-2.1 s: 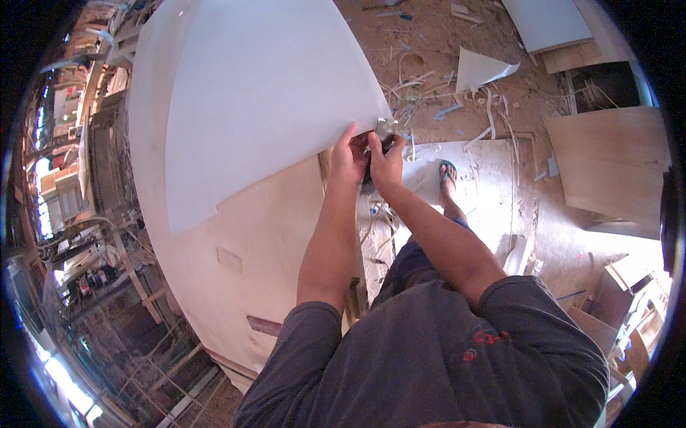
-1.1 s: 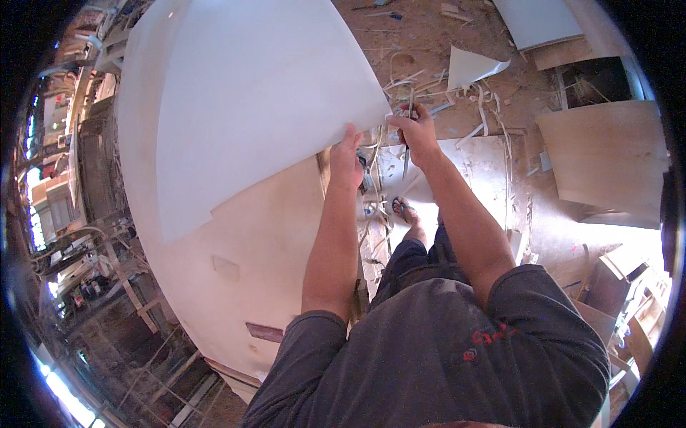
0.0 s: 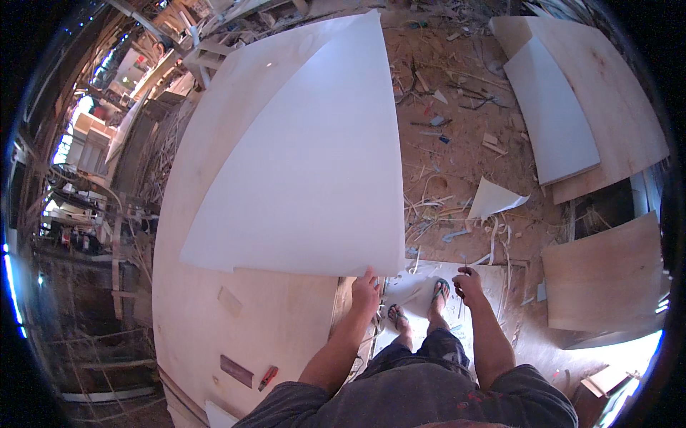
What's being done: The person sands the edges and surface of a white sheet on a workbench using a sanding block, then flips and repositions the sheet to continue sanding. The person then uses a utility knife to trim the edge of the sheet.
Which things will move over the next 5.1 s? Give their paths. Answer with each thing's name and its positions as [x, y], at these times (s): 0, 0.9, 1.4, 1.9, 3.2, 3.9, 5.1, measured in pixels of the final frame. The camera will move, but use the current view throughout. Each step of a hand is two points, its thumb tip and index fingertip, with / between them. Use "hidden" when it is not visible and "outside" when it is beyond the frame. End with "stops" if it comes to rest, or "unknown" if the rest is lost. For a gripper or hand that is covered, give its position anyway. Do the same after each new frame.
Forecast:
large white sheet: [316, 171] [309, 210] [313, 210] [315, 228] [311, 212] stops
dark flat block-shaped edge tool: [461, 291] [407, 301] [396, 276] [398, 278] [387, 298] [384, 297] [388, 280]
left hand: [369, 269]/[370, 265] [335, 239]/[324, 233] [325, 227]/[306, 209] stops
right hand: [454, 278]/[457, 269] [396, 294]/[398, 289] [376, 273]/[384, 262] [385, 272]/[385, 263] [379, 297]/[387, 280] [375, 293]/[389, 281] [378, 274]/[386, 268]

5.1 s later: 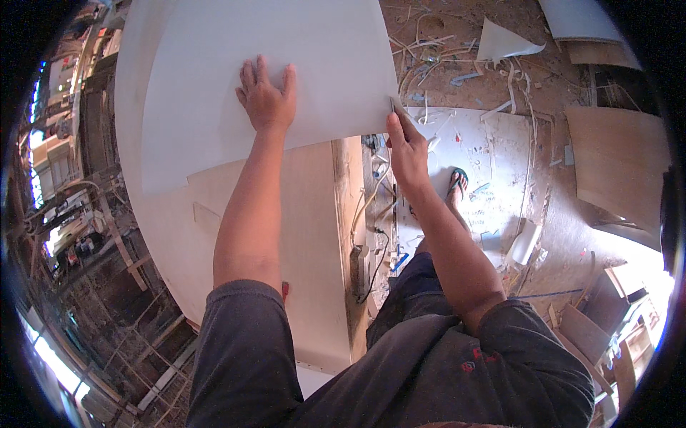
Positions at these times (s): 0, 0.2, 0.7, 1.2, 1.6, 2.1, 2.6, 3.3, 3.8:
dark flat block-shaped edge tool: [405, 125] [407, 154] [406, 146] [401, 150] [400, 150] [400, 130] [406, 158] [405, 148] [404, 131]
right hand: [389, 116]/[397, 110] [399, 115]/[384, 129] [396, 146]/[400, 125] [393, 155]/[397, 131] [390, 149]/[395, 128] [389, 125]/[394, 111] [395, 162]/[404, 138] [393, 148]/[399, 127] [392, 129]/[399, 107]

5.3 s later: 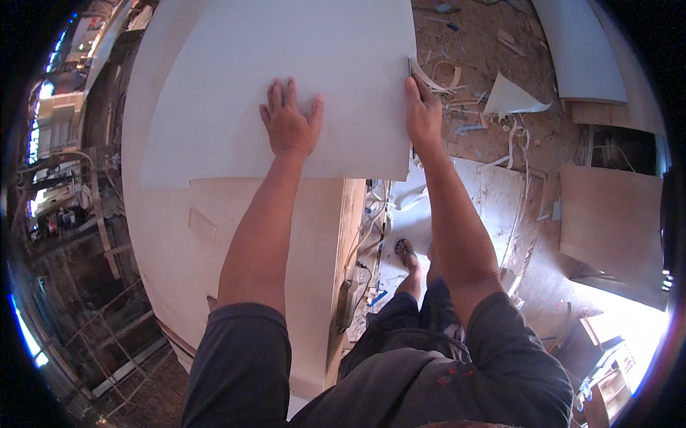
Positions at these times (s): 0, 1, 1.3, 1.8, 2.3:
dark flat block-shaped edge tool: [416, 86] [418, 123] [416, 111] [413, 76] [413, 55]
left hand: [319, 98]/[290, 78] [320, 99]/[291, 79] [317, 105]/[289, 82] [316, 111]/[289, 87] [316, 115]/[287, 89]
right hand: [408, 79]/[412, 75] [409, 122]/[414, 110] [407, 105]/[412, 95] [404, 68]/[410, 63] [403, 46]/[406, 46]

